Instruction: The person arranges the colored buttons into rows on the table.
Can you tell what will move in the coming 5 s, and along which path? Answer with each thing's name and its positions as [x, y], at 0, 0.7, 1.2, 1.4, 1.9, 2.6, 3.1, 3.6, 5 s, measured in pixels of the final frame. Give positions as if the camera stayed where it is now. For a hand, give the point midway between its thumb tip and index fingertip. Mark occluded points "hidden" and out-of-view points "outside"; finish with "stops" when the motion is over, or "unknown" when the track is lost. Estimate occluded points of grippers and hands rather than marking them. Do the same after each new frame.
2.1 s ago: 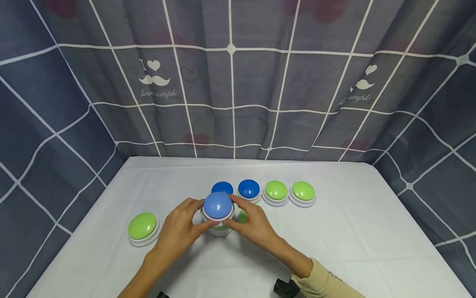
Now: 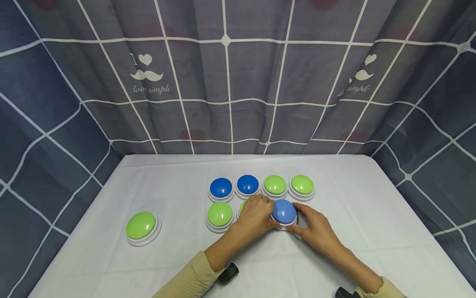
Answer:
green button with white base: [143, 227] [143, 227] [143, 227] [143, 227] [143, 227] [141, 227] [142, 227] [176, 212] [313, 206]
left hand: [274, 219] [270, 215] [197, 202] [154, 205] [116, 234] [129, 237] [130, 235] [167, 220] [303, 214]
right hand: [290, 217] [289, 212] [237, 210] [205, 213] [158, 227] [146, 227] [146, 228] [181, 215] [320, 211]

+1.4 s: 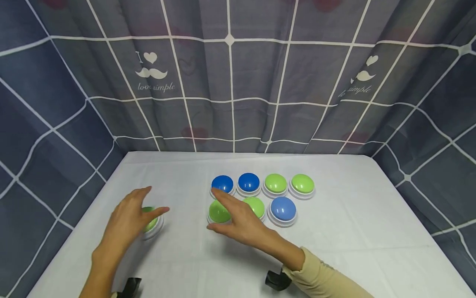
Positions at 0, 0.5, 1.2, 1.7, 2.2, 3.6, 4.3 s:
green button with white base: [149, 223] [149, 223] [144, 222] [145, 222] [179, 207] [312, 204] hidden
left hand: [157, 201] [119, 228] [132, 231] [134, 229] [170, 215] [303, 211] unknown
right hand: [207, 209] [161, 222] [149, 221] [149, 223] [183, 210] [320, 209] unknown

